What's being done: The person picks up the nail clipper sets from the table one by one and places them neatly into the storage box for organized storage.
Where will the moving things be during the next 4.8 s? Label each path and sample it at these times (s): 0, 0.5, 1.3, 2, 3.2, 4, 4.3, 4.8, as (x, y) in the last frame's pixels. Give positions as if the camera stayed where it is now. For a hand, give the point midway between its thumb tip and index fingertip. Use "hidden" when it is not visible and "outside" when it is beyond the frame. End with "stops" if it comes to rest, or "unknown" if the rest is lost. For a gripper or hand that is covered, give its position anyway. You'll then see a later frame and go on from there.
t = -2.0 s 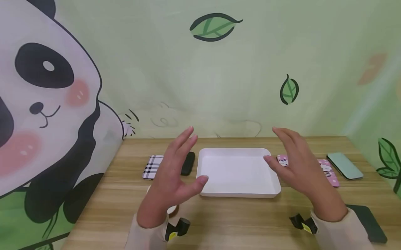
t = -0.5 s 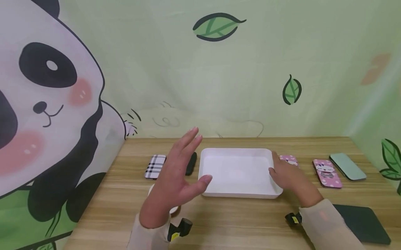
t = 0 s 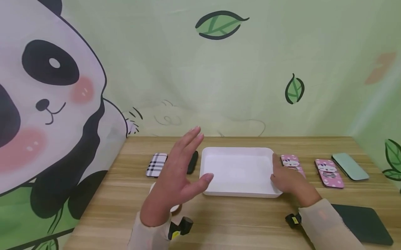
left hand: (204, 153) (206, 153) (205, 153) (190, 161) (174, 190) (171, 194) stops

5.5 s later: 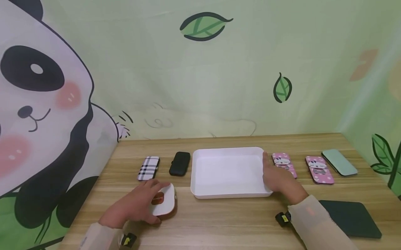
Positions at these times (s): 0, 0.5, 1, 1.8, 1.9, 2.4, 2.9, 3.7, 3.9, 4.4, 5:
white and brown square case: (160, 200) (174, 186) (191, 176) (207, 166) (208, 166) stops
left hand: (168, 195) (179, 182) (193, 171) (208, 164) (209, 164) stops

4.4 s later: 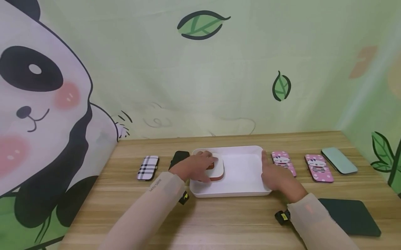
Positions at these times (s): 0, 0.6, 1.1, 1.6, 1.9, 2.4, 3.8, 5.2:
left hand: (212, 167) (211, 165) (211, 164) (202, 157) (195, 158) (185, 159) (185, 161) (182, 156)

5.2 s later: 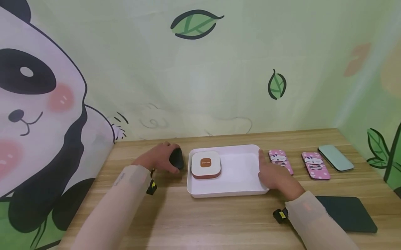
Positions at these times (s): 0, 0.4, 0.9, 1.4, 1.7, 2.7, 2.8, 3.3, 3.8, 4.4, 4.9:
small black case: (177, 159) (181, 155) (191, 155) (204, 156) (212, 154) (239, 158) (240, 157) (248, 160) (251, 162) (254, 165) (254, 166)
left hand: (180, 157) (184, 153) (193, 153) (206, 154) (213, 152) (236, 156) (237, 156) (244, 158) (247, 160) (248, 165) (247, 167)

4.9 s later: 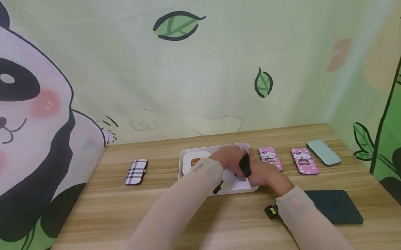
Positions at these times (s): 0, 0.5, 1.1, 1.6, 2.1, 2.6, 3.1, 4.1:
left hand: (238, 166) (238, 166) (237, 164) (236, 159) (216, 146) (198, 144) (176, 149) (152, 167)

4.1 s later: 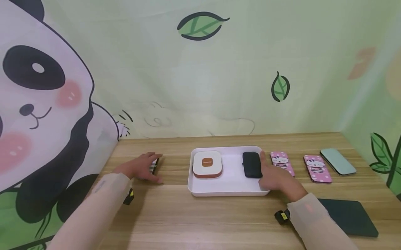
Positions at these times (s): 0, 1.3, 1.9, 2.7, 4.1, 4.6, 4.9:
black and white plaid case: (152, 165) (151, 167) (154, 165) (165, 160) (186, 154) (195, 150) (202, 148)
left hand: (163, 164) (158, 166) (161, 161) (170, 156) (191, 152) (199, 147) (205, 145)

